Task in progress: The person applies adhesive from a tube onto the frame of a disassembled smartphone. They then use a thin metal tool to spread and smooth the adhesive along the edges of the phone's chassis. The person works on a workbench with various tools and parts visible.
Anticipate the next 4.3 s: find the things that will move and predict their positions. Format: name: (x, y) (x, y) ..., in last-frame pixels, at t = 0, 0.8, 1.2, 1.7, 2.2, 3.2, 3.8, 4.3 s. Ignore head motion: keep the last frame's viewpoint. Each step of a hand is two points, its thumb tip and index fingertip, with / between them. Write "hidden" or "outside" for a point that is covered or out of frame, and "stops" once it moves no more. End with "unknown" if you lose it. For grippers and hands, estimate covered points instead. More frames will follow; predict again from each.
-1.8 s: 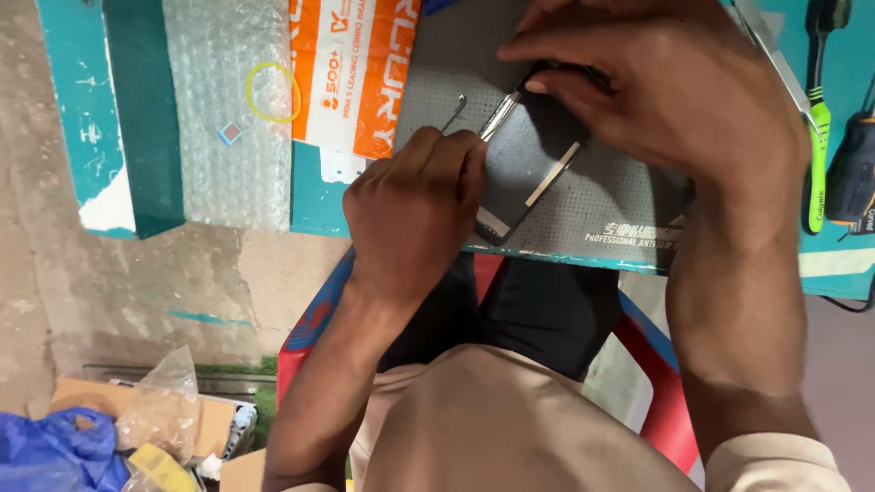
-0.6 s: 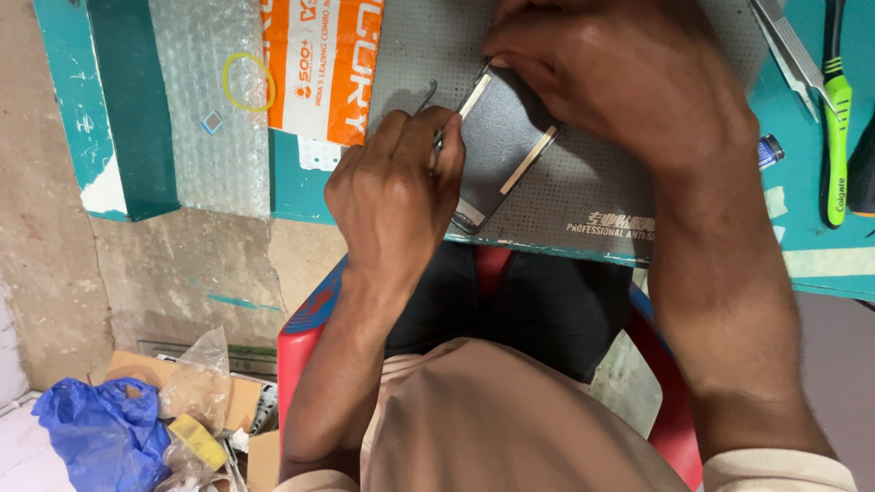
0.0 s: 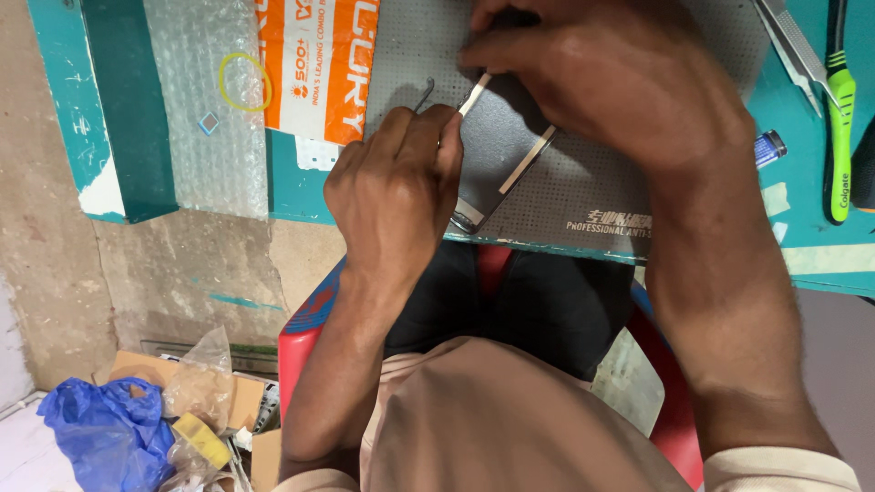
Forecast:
left hand: (455, 121)/(446, 119) (454, 116)/(445, 114) (454, 113)/(446, 117) (456, 112)/(445, 119) (456, 112)/(445, 119) (453, 145)/(439, 117) (455, 144)/(444, 114) (447, 147)/(436, 116)
right hand: (522, 65)/(485, 60) (504, 68)/(501, 67) (498, 55)/(509, 61) (499, 63)/(493, 63) (481, 86)/(485, 83) (483, 78)/(498, 71) (490, 73)/(497, 71) (521, 50)/(496, 50)

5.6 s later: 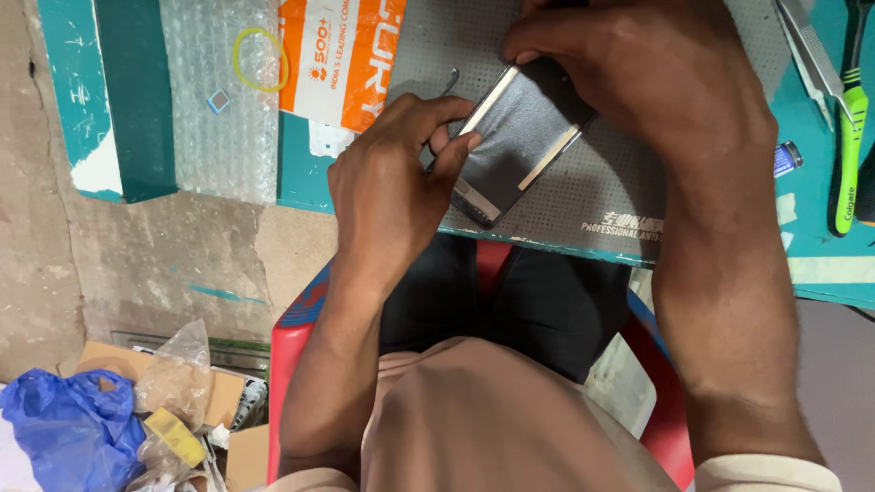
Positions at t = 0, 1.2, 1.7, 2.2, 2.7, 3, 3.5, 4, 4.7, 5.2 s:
left hand: (473, 139)/(465, 107) (479, 141)/(474, 109) (473, 123)/(470, 105) (476, 111)/(468, 106) (480, 115)/(476, 110) (480, 120)/(476, 115) (481, 116)/(481, 109) (483, 116)/(496, 96) (488, 105)/(486, 94) (486, 109)/(487, 95)
right hand: (560, 43)/(524, 50) (569, 62)/(526, 45) (563, 63)/(525, 49) (566, 61)/(528, 58) (559, 64)/(525, 60) (560, 63)/(529, 58) (561, 64)/(529, 55) (578, 61)/(530, 45) stops

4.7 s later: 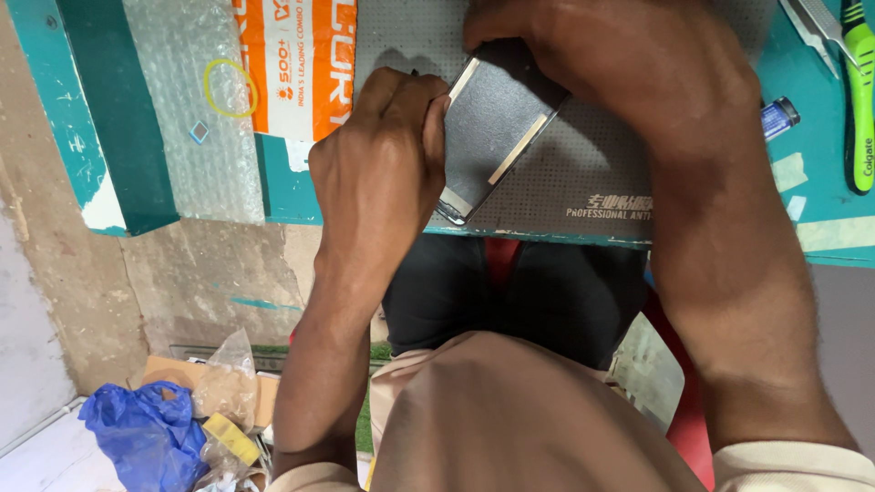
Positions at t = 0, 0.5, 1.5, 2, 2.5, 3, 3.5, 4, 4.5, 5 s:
left hand: (441, 99)/(437, 89) (439, 104)/(437, 90) (413, 120)/(413, 87) (411, 118)/(415, 82) (409, 119)/(416, 77) (413, 119)/(417, 78) (424, 104)/(413, 93) (421, 104)/(412, 92) (417, 109)/(408, 95) (410, 108)/(405, 98)
right hand: (533, 47)/(480, 36) (528, 45)/(474, 30) (495, 11)/(468, 10) (472, 40)/(440, 26) (447, 63)/(438, 27) (435, 72)/(430, 24) (438, 86)/(435, 33) (450, 53)/(451, 5) (456, 43)/outside (471, 32)/(458, 8)

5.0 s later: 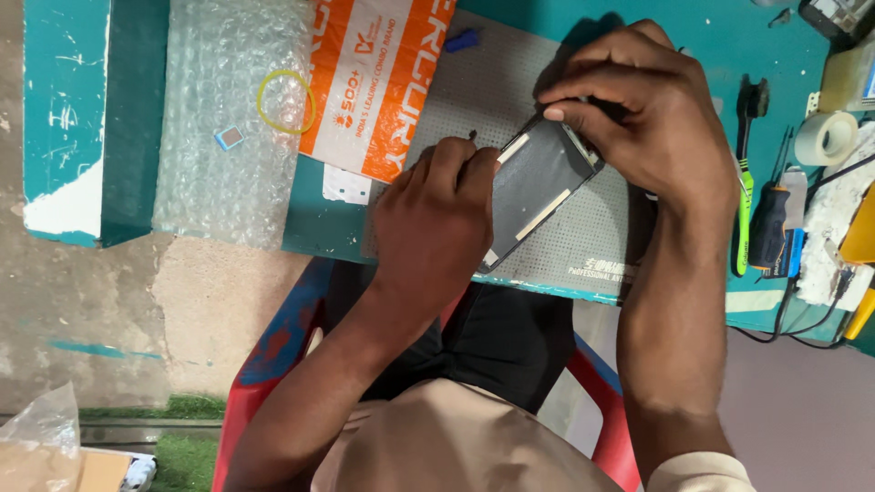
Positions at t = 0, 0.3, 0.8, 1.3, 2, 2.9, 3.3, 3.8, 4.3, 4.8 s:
left hand: (492, 168)/(491, 158) (496, 167)/(489, 164) (490, 163)/(483, 165) (490, 165)/(486, 160) (493, 166)/(487, 156) (487, 173)/(484, 168) (494, 172)/(487, 172) (494, 176)/(491, 172) (495, 177)/(492, 176) (483, 178)/(482, 177)
right hand: (551, 119)/(551, 99) (546, 120)/(546, 103) (545, 121)/(543, 103) (528, 124)/(524, 114) (513, 147)/(502, 136) (531, 139)/(525, 127) (518, 155)/(513, 142) (543, 131)/(541, 121) (563, 120)/(561, 106) (535, 118)/(540, 102)

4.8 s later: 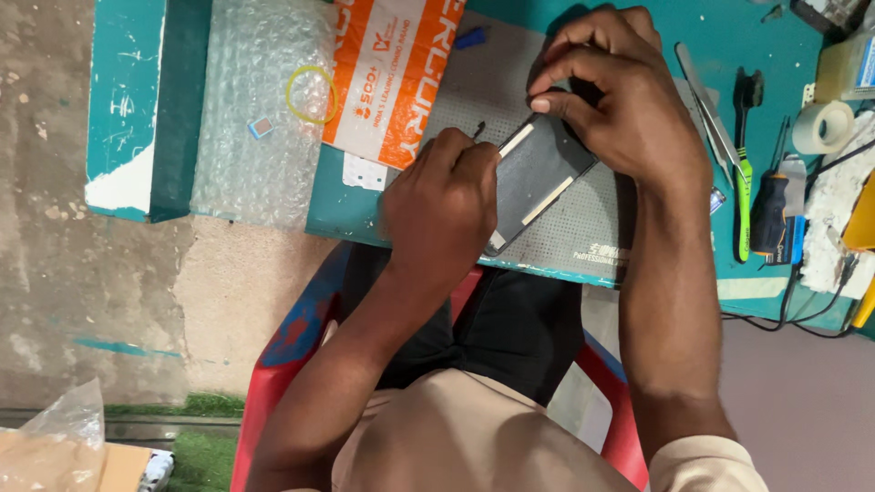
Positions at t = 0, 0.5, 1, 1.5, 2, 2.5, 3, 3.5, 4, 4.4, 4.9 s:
thin black strip: (479, 131) (479, 131) (479, 131) (479, 131) (479, 131) (479, 131) (479, 131) (486, 132) (557, 160) (604, 179) (580, 180)
left hand: (491, 161)/(490, 160) (489, 159)/(488, 157) (487, 158)/(486, 167) (491, 155)/(483, 141) (478, 167)/(479, 138) (475, 164)/(477, 141) (484, 157)/(485, 140) (468, 141)/(462, 126) (466, 151)/(467, 136) (523, 233)/(546, 207) (532, 230)/(549, 192)
right hand: (537, 108)/(543, 93) (529, 124)/(535, 97) (530, 125)/(535, 101) (527, 122)/(524, 91) (518, 146)/(500, 119) (523, 139)/(503, 118) (532, 128)/(519, 112) (512, 130)/(508, 108) (578, 107)/(580, 91) (653, 157)/(638, 143) (626, 147)/(616, 145)

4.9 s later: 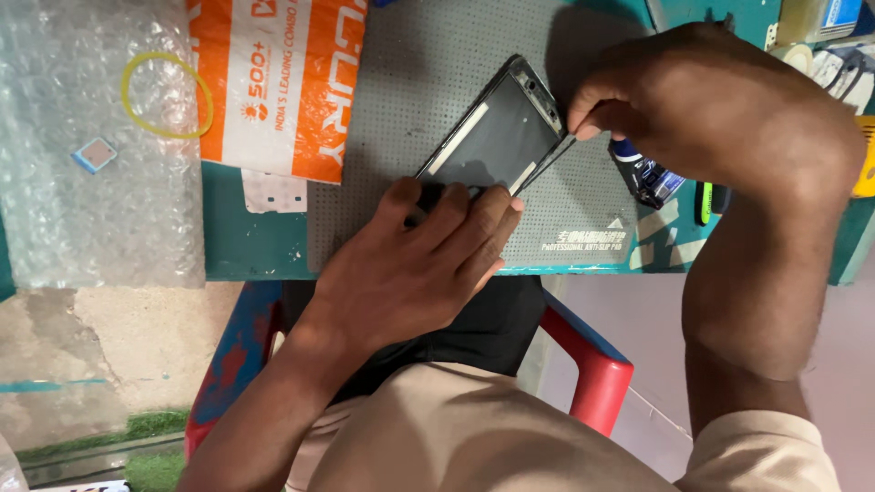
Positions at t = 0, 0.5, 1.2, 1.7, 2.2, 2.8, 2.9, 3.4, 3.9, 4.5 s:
left hand: (489, 248)/(507, 201) (506, 279)/(513, 188) (509, 278)/(519, 185) (509, 277)/(521, 184) (510, 280)/(522, 184) (512, 276)/(519, 182) (513, 275)/(520, 179) (529, 270)/(529, 188) (526, 249)/(540, 196) (524, 246)/(534, 197)
right hand: (598, 118)/(585, 115) (595, 120)/(578, 112) (617, 114)/(594, 89) (595, 146)/(595, 126) (592, 149)/(591, 132) (590, 147)/(592, 133) (590, 149)/(593, 135) (596, 147)/(594, 143) stops

